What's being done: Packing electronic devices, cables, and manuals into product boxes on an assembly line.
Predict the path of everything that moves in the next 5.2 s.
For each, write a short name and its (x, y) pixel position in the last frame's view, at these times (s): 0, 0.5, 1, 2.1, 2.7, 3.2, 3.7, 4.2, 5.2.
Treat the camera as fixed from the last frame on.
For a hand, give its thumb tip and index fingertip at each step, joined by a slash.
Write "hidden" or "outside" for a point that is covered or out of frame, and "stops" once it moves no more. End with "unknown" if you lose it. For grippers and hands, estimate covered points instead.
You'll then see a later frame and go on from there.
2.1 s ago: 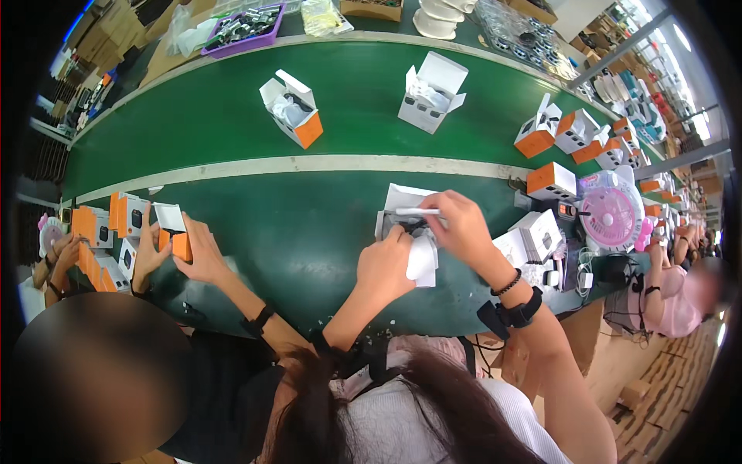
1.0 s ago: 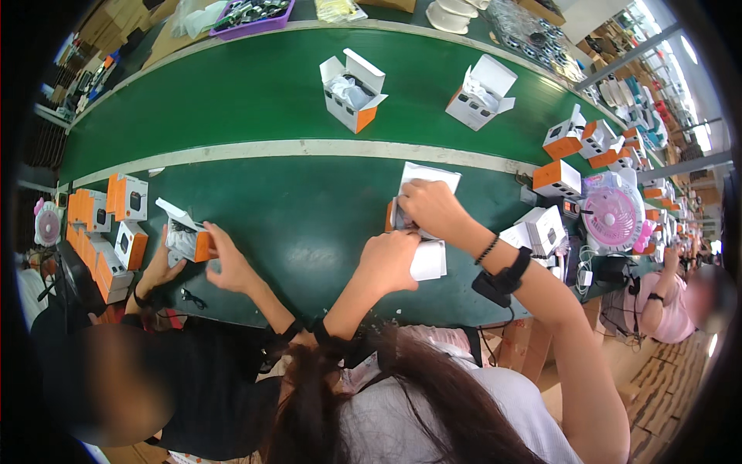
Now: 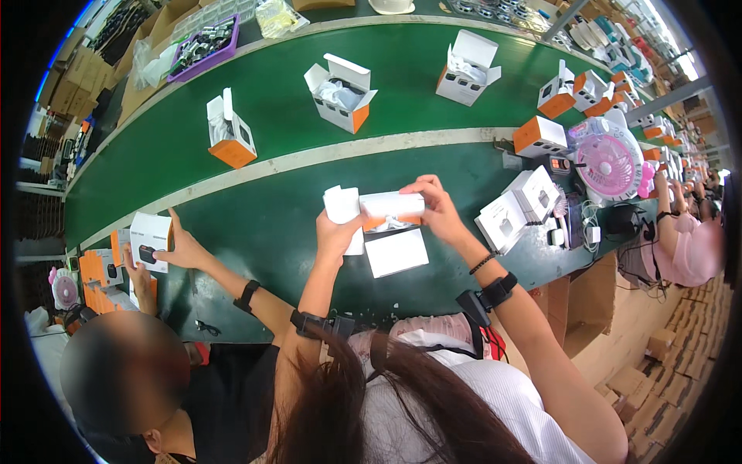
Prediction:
white and orange product box: (392, 212) (388, 211) (387, 210) (386, 209) (385, 205) (383, 205) (354, 187) (287, 26) outside
white and orange product box: (397, 253) (397, 253) (397, 253) (397, 253) (397, 253) (397, 253) (357, 228) (279, 64) outside
white and orange product box: (342, 99) (342, 99) (342, 99) (342, 99) (342, 99) (342, 99) (342, 99) (342, 99) (427, 175)
stack of white paper leaflets: (343, 212) (337, 222) (331, 221) (344, 228) (342, 209) (336, 210) (283, 224) (280, 218) (335, 150)
left hand: (365, 212)/(354, 204) (366, 224)/(355, 217) (361, 225)/(347, 213) (363, 241)/(347, 217) (365, 220)/(350, 193) (364, 217)/(353, 203) (303, 216)/(287, 207) (302, 211)/(280, 202) (368, 152)/(345, 134)
right hand: (413, 206)/(402, 196) (409, 227)/(405, 206) (407, 226)/(405, 201) (399, 227)/(400, 202) (397, 221)/(398, 197) (400, 220)/(395, 193) (367, 237)/(323, 179) (273, 69)/(260, 22) (458, 100)/(454, 97)

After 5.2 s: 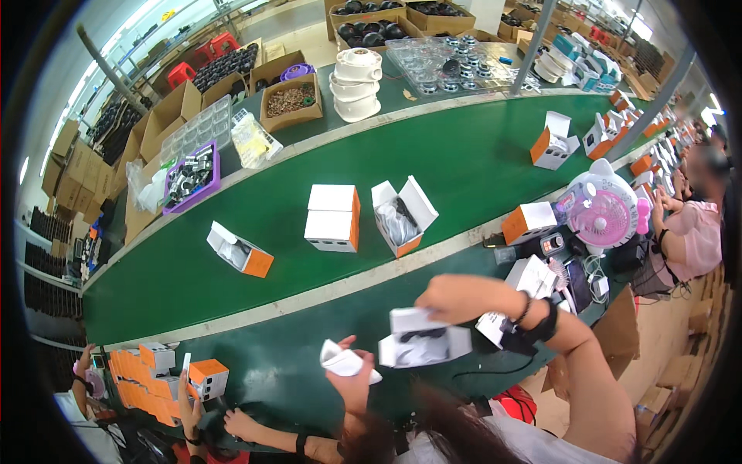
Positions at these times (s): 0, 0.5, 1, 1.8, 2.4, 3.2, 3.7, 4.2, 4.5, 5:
white and orange product box: (423, 342) (398, 370) stops
white and orange product box: (401, 219) (422, 215) (385, 342) (385, 359) stops
stack of white paper leaflets: (344, 361) (349, 360) (349, 373) (396, 456) (382, 442) (409, 420) (406, 427) (404, 429) (404, 430) (337, 420)
folded white paper leaflet: hidden hidden hidden (421, 443) (420, 446) (400, 396) (378, 406) hidden hidden hidden
left hand: (370, 356)/(349, 345) (369, 364)/(366, 348) (367, 380)/(361, 364) outside/(412, 454) (403, 445)/(392, 438) (400, 430)/(393, 414) (398, 436)/(394, 422) (397, 437)/(393, 422) (399, 439)/(393, 423) (353, 416)/(340, 412)
right hand: (435, 317)/(431, 310) (437, 200)/(442, 194) (394, 324)/(390, 313) (425, 442)/(413, 446) (418, 454)/(408, 440) (412, 397)/(405, 393) (389, 408)/(386, 403) (378, 405)/(376, 400) (377, 403)/(375, 401) (441, 382)/(440, 375)

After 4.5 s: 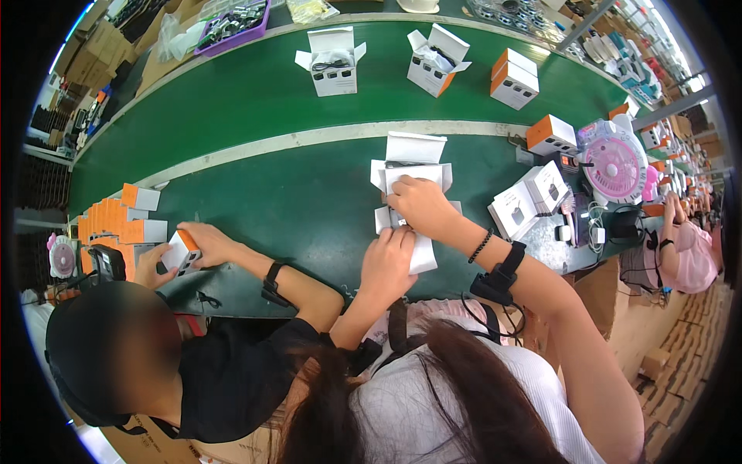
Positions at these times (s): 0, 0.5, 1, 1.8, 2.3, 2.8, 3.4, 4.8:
white and orange product box: (406, 216) (406, 216) (414, 222) (419, 229) (425, 226) (428, 221) (511, 160) (475, 49)
stack of white paper leaflets: (422, 255) (343, 231) (377, 227) (376, 234) (379, 236) (385, 233) (349, 242) (378, 210)
left hand: (411, 272)/(413, 239) (365, 227)/(350, 221) (408, 227)/(389, 215) (398, 230)/(392, 226) (409, 238)/(395, 228) (413, 234)/(398, 221) (375, 241)/(363, 231) (409, 230)/(402, 199)
right hand: (400, 210)/(399, 205) (472, 200)/(471, 195) (441, 209)/(437, 194) (448, 227)/(440, 212) (449, 242)/(446, 222) (448, 236)/(446, 219) (530, 175)/(527, 148) (492, 186)/(471, 176)

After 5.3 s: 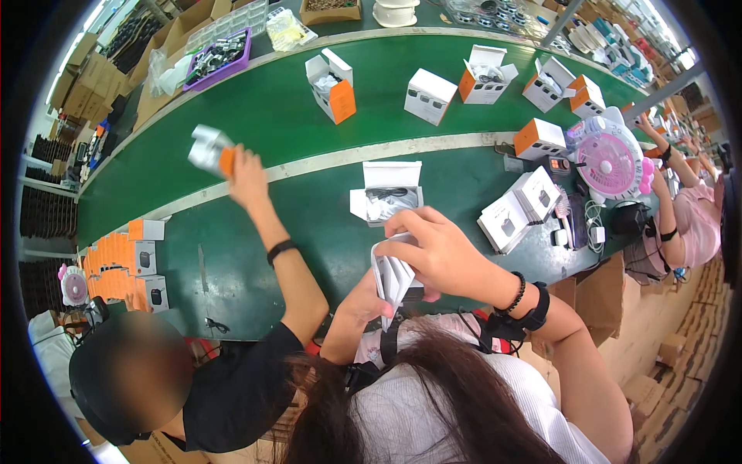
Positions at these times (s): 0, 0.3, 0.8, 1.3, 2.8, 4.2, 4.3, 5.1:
stack of white paper leaflets: (391, 275) (398, 286) (390, 282) (309, 248) (339, 253) (372, 243) (372, 243) (350, 247)
folded white paper leaflet: (401, 267) (407, 272) (407, 262) (393, 264) (361, 244) (342, 201) (343, 201) hidden
left hand: (399, 314)/(426, 254) (413, 315)/(419, 288) (404, 312)/(407, 293) (351, 268)/(341, 248) (369, 270)/(359, 245) (351, 249)/(349, 242) (351, 249)/(350, 242) (331, 253)/(329, 247)
right hand: (405, 258)/(389, 248) (406, 255)/(400, 247) (409, 238)/(399, 237) (413, 230)/(397, 227) (368, 252)/(366, 236) (356, 203)/(350, 196) (356, 205)/(350, 197) (328, 210)/(324, 204)

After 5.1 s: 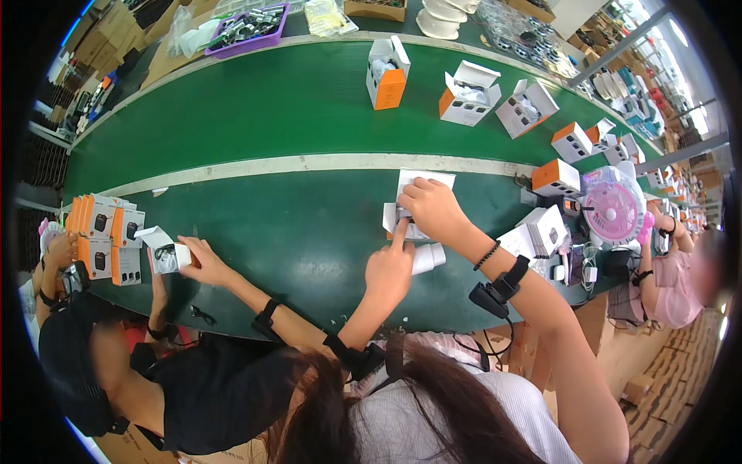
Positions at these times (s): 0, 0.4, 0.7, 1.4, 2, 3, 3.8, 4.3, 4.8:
white and orange product box: (415, 215) (415, 215) (415, 215) (404, 226) (394, 221) (479, 104) (498, 110) stops
white and orange product box: (387, 75) (387, 75) (387, 75) (387, 75) (387, 75) (387, 75) (545, 86) (441, 262) (414, 286)
white and orange product box: (166, 254) (166, 254) (166, 254) (166, 254) (166, 254) (166, 254) (166, 254) (166, 254) (408, 101)
stack of white paper leaflets: (428, 258) (447, 261) (428, 268) (358, 222) (350, 223) (475, 204) (497, 190) (520, 316) (443, 343)
left hand: (404, 261)/(404, 255) (423, 265)/(423, 258) (414, 266)/(413, 252) (381, 229)/(373, 223) (379, 236)/(368, 222) (498, 216)/(484, 202) (519, 204)/(509, 193) (535, 356)/(536, 328) (466, 379)/(465, 349)
right hand: (413, 213)/(412, 207) (429, 214)/(428, 210) (444, 213)/(444, 209) (429, 230)/(420, 216) (424, 236)/(416, 220) (534, 110)/(542, 100) (586, 71)/(586, 71) (542, 246)/(533, 232) (445, 85)/(445, 81)

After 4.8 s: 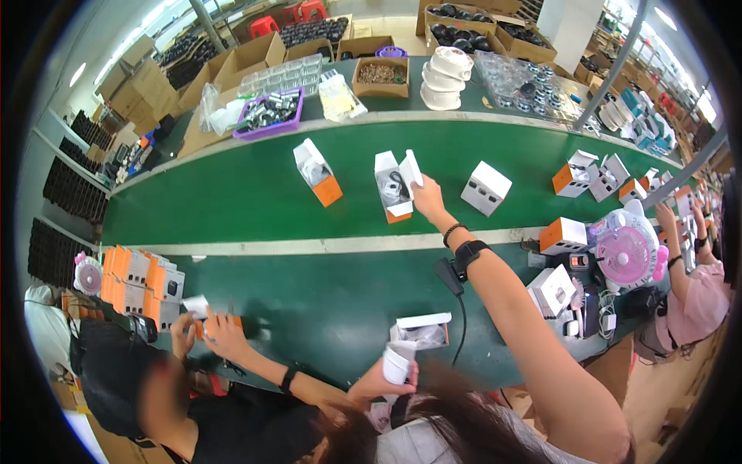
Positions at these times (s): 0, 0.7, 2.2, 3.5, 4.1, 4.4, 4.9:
white and orange product box: (395, 188) (421, 301) stops
stack of white paper leaflets: (398, 362) (420, 382) (424, 400) (407, 395) (372, 397) (388, 372) (381, 370)
left hand: (414, 389)/(415, 368) (427, 408)/(432, 390) (411, 403)/(412, 393) (393, 403)/(394, 391) (386, 394)/(375, 384) (407, 371)/(400, 364) (399, 369)/(395, 365)
right hand: (409, 182)/(413, 176) (455, 357)/(450, 336) (422, 371)/(417, 368) (397, 367)/(396, 365) (426, 367)/(427, 362) (440, 359)/(442, 351) (447, 365)/(440, 362)

